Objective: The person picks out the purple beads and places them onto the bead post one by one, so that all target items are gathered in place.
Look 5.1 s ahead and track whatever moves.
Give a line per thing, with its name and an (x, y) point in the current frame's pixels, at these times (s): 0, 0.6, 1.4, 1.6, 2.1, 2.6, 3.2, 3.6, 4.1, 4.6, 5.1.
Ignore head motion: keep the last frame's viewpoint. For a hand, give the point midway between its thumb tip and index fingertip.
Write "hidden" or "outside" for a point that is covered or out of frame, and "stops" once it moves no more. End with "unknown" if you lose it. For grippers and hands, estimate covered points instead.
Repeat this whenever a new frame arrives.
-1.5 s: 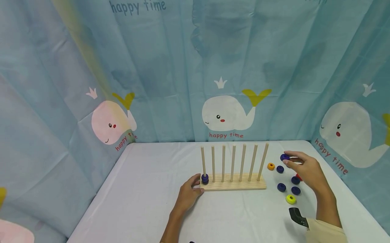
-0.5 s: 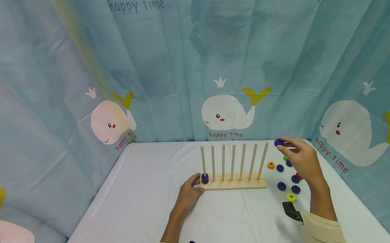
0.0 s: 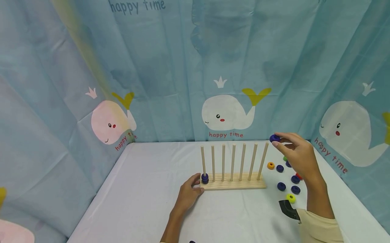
purple wooden bead: (275, 139) (264, 137) (245, 139) (240, 139) (230, 140) (219, 144) (207, 145) (204, 145) (203, 144) (205, 174) (205, 174)
right hand: (273, 140) (262, 139) (243, 140) (238, 141) (227, 143) (215, 145) (203, 147) (199, 147) (198, 146) (202, 145) (213, 144)

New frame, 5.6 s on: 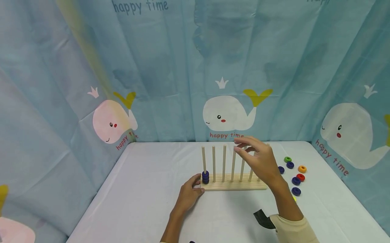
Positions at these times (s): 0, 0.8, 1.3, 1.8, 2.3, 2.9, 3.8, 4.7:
purple wooden bead: (296, 181) (296, 181) (296, 181) (296, 181) (296, 181) (296, 181) (294, 180) (294, 173)
right hand: (232, 146) (271, 152) (280, 156) (288, 160) (296, 165) (296, 174) (293, 180) (292, 171)

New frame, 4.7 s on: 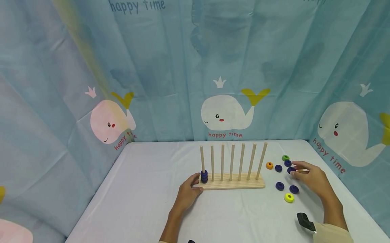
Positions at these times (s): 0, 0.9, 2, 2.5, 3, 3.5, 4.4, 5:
purple wooden bead: (291, 171) (285, 159) (281, 149) (276, 144) (266, 139) (250, 140) (228, 144) (217, 145)
right hand: (290, 169) (285, 157) (281, 150) (276, 145) (266, 141) (250, 141) (227, 145) (214, 146)

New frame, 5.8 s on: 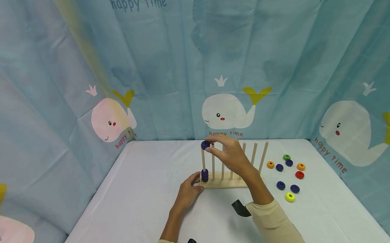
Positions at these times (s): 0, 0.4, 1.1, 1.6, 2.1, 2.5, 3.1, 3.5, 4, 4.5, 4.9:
purple wooden bead: (205, 145) (204, 144) (204, 169) stops
right hand: (202, 146) (200, 145) (202, 145) (214, 142) (237, 141) (254, 144) (274, 150) (281, 157) (288, 166) (288, 175) (292, 183)

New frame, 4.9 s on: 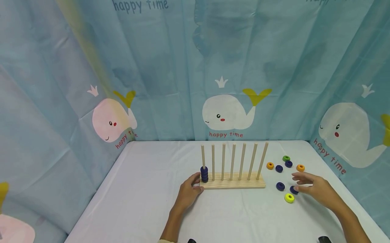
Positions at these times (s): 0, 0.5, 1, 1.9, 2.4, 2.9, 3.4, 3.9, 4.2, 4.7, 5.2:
purple wooden bead: (294, 190) (294, 190) (294, 190) (288, 175) (284, 169) (280, 163) (277, 160) (272, 157) (267, 155) (256, 151) (247, 150)
right hand: (291, 184) (292, 188) (291, 189) (285, 176) (281, 170) (278, 165) (275, 161) (270, 158) (265, 156) (254, 153) (245, 152)

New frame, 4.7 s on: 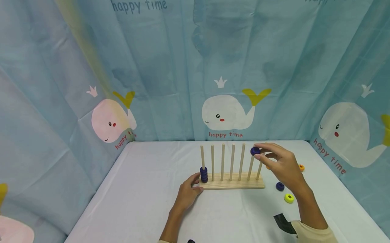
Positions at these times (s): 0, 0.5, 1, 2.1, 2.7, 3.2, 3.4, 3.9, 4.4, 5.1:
purple wooden bead: (255, 151) (246, 150) (235, 147) (217, 145) (208, 143) (204, 144) (203, 144) (202, 145) (204, 167) (204, 167)
right hand: (254, 153) (244, 152) (232, 149) (213, 146) (204, 145) (200, 146) (199, 146) (199, 146) (207, 144) (233, 148)

